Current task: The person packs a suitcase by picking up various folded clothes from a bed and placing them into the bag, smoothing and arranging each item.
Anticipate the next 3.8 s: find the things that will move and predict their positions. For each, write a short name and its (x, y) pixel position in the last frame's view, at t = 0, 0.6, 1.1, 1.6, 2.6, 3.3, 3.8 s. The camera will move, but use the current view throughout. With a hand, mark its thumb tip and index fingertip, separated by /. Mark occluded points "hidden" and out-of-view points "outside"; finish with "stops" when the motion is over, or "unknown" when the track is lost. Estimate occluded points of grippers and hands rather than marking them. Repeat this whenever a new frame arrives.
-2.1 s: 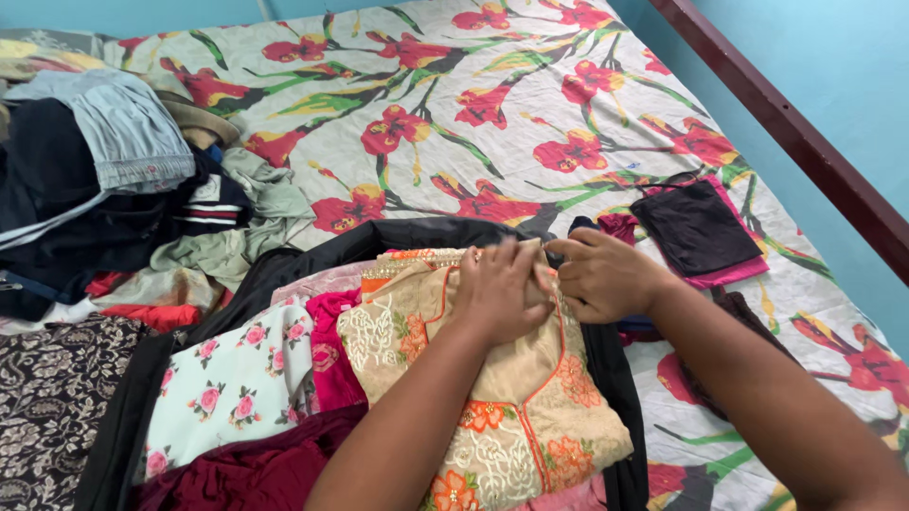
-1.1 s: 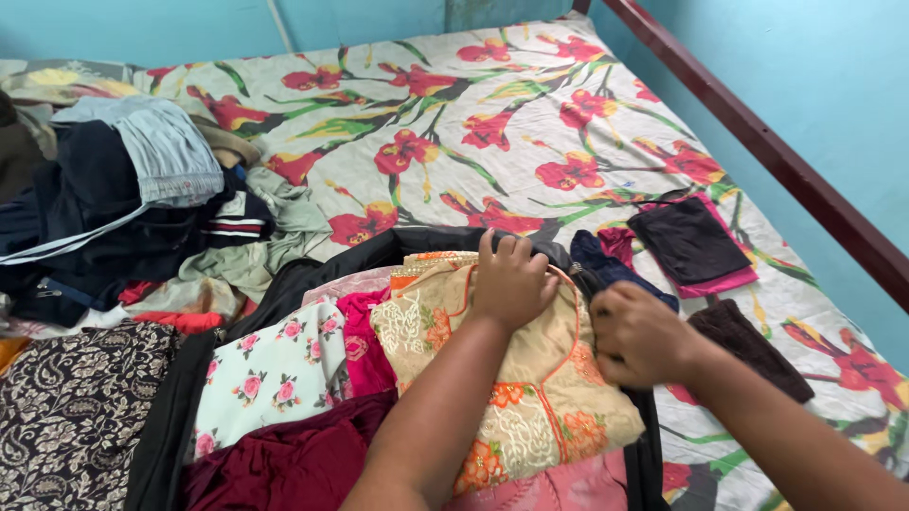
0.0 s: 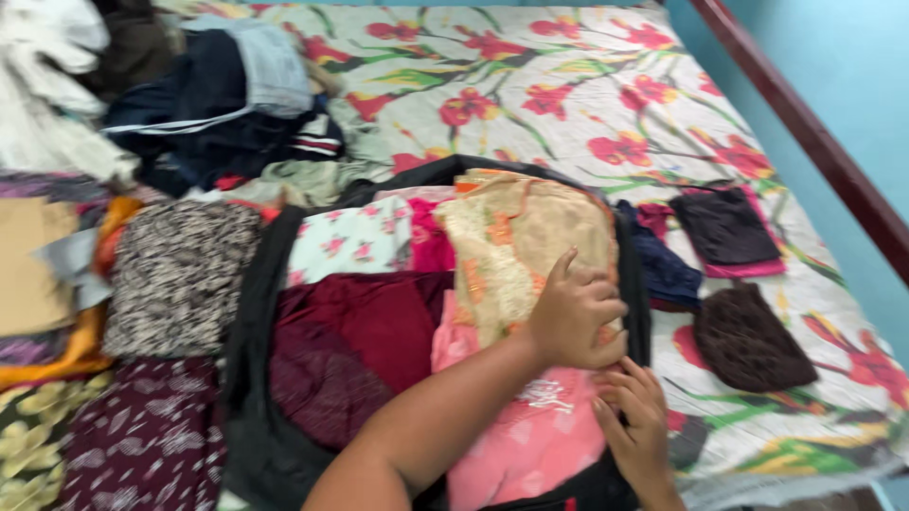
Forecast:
black and cream paisley garment: (182, 278) (182, 278) (182, 278) (182, 278) (171, 258) (127, 310) (21, 456)
left hand: (620, 339)/(617, 318) (515, 344)/(510, 291) (328, 411)/(321, 347) (152, 436)/(137, 389) (194, 322)/(202, 331) (111, 408)/(152, 400) (117, 408)/(131, 360)
right hand: (596, 403)/(601, 401) (587, 396)/(608, 375) (395, 410)/(443, 343) (357, 356)/(377, 304) (267, 300)/(279, 300) (239, 338)/(268, 295) (180, 442)/(217, 362)

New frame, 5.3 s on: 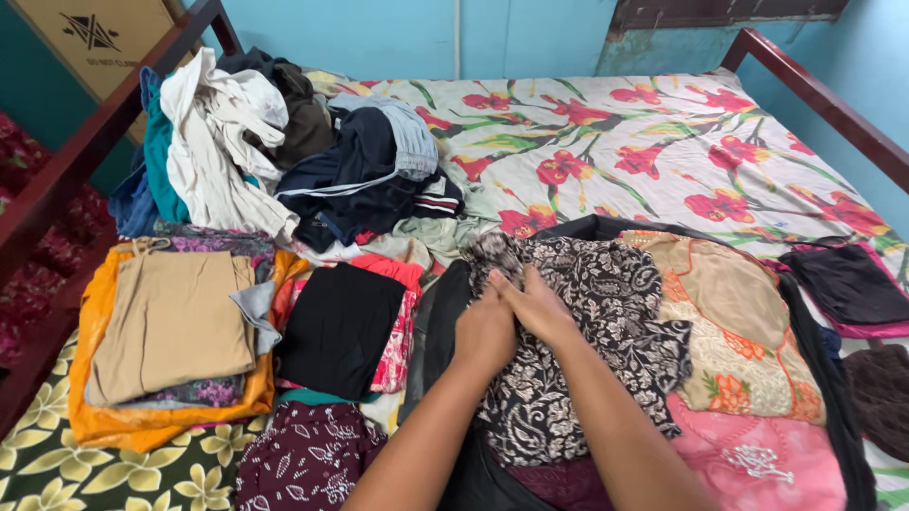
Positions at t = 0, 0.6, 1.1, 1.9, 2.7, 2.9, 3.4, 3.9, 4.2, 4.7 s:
black and cream paisley garment: (582, 341) (590, 342) (583, 330) (584, 339) (586, 349) (580, 330) (571, 327) (570, 316) (568, 319) (570, 352)
left hand: (506, 319)/(513, 291) (487, 302)/(478, 251) (462, 272)/(455, 245) (459, 279)/(449, 263) (469, 343)/(452, 286) (480, 398)/(455, 322) (485, 424)/(468, 418) (487, 427)/(473, 430) (485, 411)/(458, 416) (562, 289)/(532, 260)
right hand: (497, 282)/(526, 268) (545, 295)/(548, 271) (478, 321)/(487, 304) (469, 316)/(472, 305) (482, 305)/(488, 299) (507, 349)/(496, 309) (532, 444)/(484, 378) (478, 415)/(466, 361) (509, 419)/(490, 386) (546, 275)/(562, 255)

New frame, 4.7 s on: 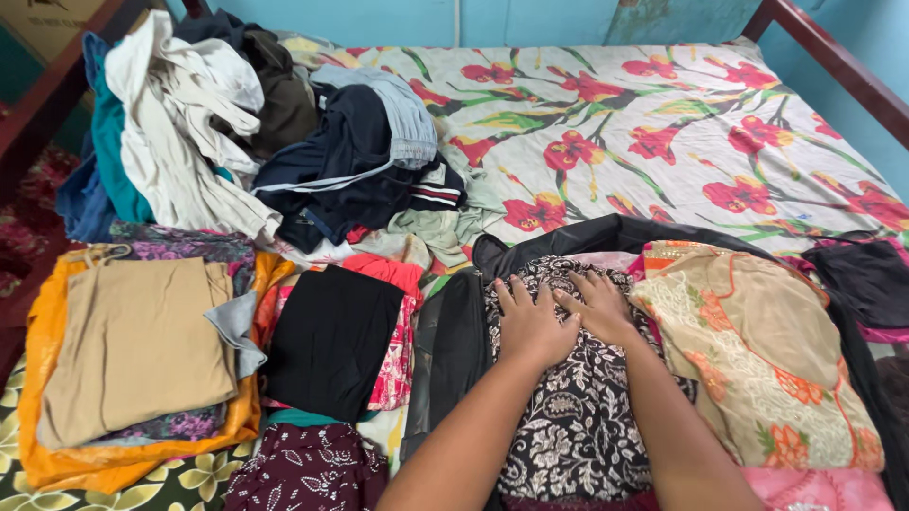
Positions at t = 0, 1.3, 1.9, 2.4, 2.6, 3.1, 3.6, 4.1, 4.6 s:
black and cream paisley garment: (579, 376) (552, 374) (575, 377) (555, 377) stops
folded plain black garment: (332, 341) (332, 341) (332, 341) (332, 341) (332, 341) (332, 341) (332, 341) (340, 310) (322, 362)
left hand: (576, 314)/(541, 278) (543, 310)/(499, 281) (607, 432)/(555, 355) (606, 440)/(561, 364) (593, 435)/(559, 363) (437, 492)/(440, 448) (286, 466)/(291, 455) (273, 443)/(280, 434) (273, 438)/(315, 434)
right hand: (555, 292)/(570, 268) (548, 306)/(573, 275) (632, 504)/(670, 420) (590, 494)/(623, 407) (601, 487)/(630, 399) (557, 490)/(559, 451) (303, 409)/(302, 396) (335, 367)/(329, 347) (355, 398)/(343, 377)

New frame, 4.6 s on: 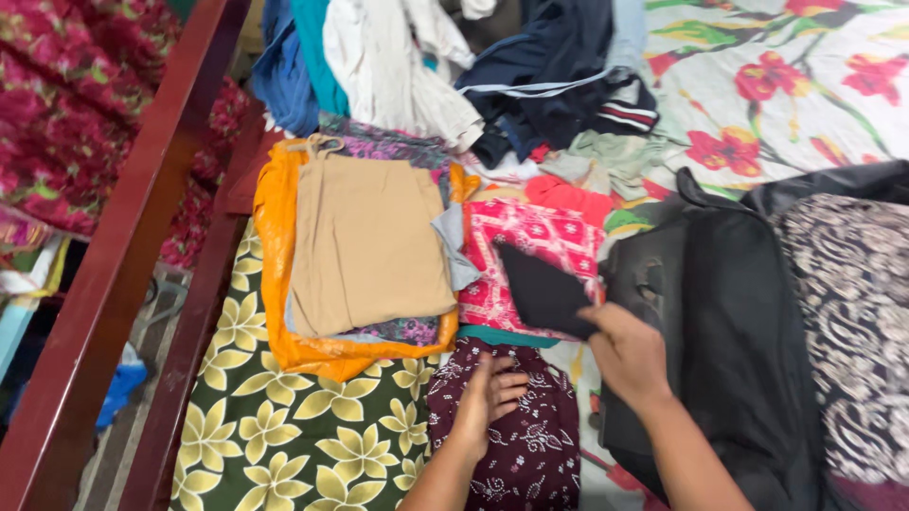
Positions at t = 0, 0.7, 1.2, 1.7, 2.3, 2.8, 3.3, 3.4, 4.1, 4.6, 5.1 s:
folded plain black garment: (547, 291) outside outside outside outside outside outside outside outside outside outside
left hand: (482, 357)/(510, 359) (579, 455)/(630, 349) (830, 504)/(779, 450) outside (903, 476)/(840, 402) outside/(857, 425) outside outside outside outside outside
right hand: (599, 334)/(586, 310) outside outside outside outside outside outside outside outside outside outside

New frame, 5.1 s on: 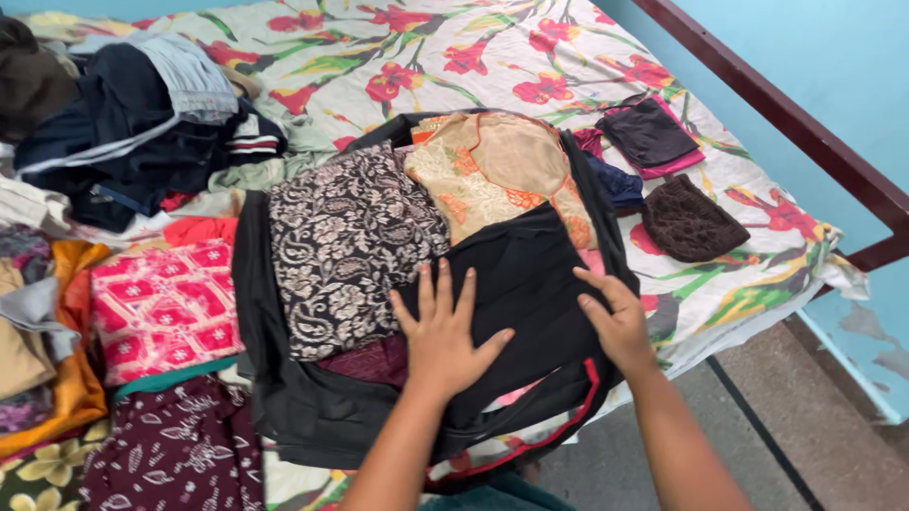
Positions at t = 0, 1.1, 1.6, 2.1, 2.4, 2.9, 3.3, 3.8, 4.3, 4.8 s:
folded plain black garment: (511, 305) (535, 303) (539, 295) (520, 296) (517, 288) (506, 298) (506, 298) (515, 281) (496, 289) (433, 274)
left hand: (509, 331)/(467, 267) (600, 344)/(593, 305) (607, 366)/(629, 316) (578, 341)/(597, 297) (575, 297)/(588, 259) (572, 283)/(572, 248) (419, 373)/(414, 370) (439, 421)/(414, 393) (427, 382)/(411, 377) (284, 384)/(281, 379)
right hand: (579, 300)/(578, 272) (610, 377)/(601, 336) (636, 360)/(638, 349) (587, 335)/(592, 322) (603, 282)/(611, 268) (554, 273)/(552, 211) (550, 271)/(542, 202) (445, 388)/(397, 353) (443, 365)/(401, 356) (473, 334)/(459, 311)

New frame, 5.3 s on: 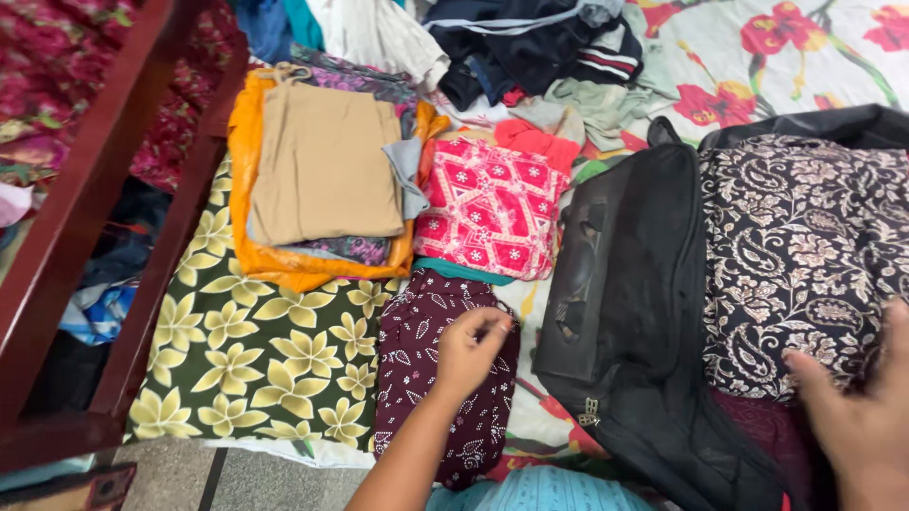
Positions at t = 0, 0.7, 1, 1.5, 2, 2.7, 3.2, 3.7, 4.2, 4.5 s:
pink and white patterned garment: (489, 207) (489, 207) (484, 201) (484, 195) (576, 225) outside outside outside outside (905, 292)
left hand: (506, 323)/(507, 317) (472, 278)/(467, 267) (480, 259)/(476, 270) (473, 225)/(455, 229) (542, 220)/(528, 173) outside (769, 251)/(724, 203) (869, 183)/(829, 147) (851, 222)/(783, 188) (838, 186)/(795, 154)
right hand: (768, 353)/(871, 299) (705, 312)/(770, 268) (710, 314)/(775, 266) (706, 325)/(774, 269) (720, 352)/(788, 292) outside (857, 296)/(892, 250) (879, 202)/outside (855, 224)/(895, 180) (851, 220)/(893, 175)

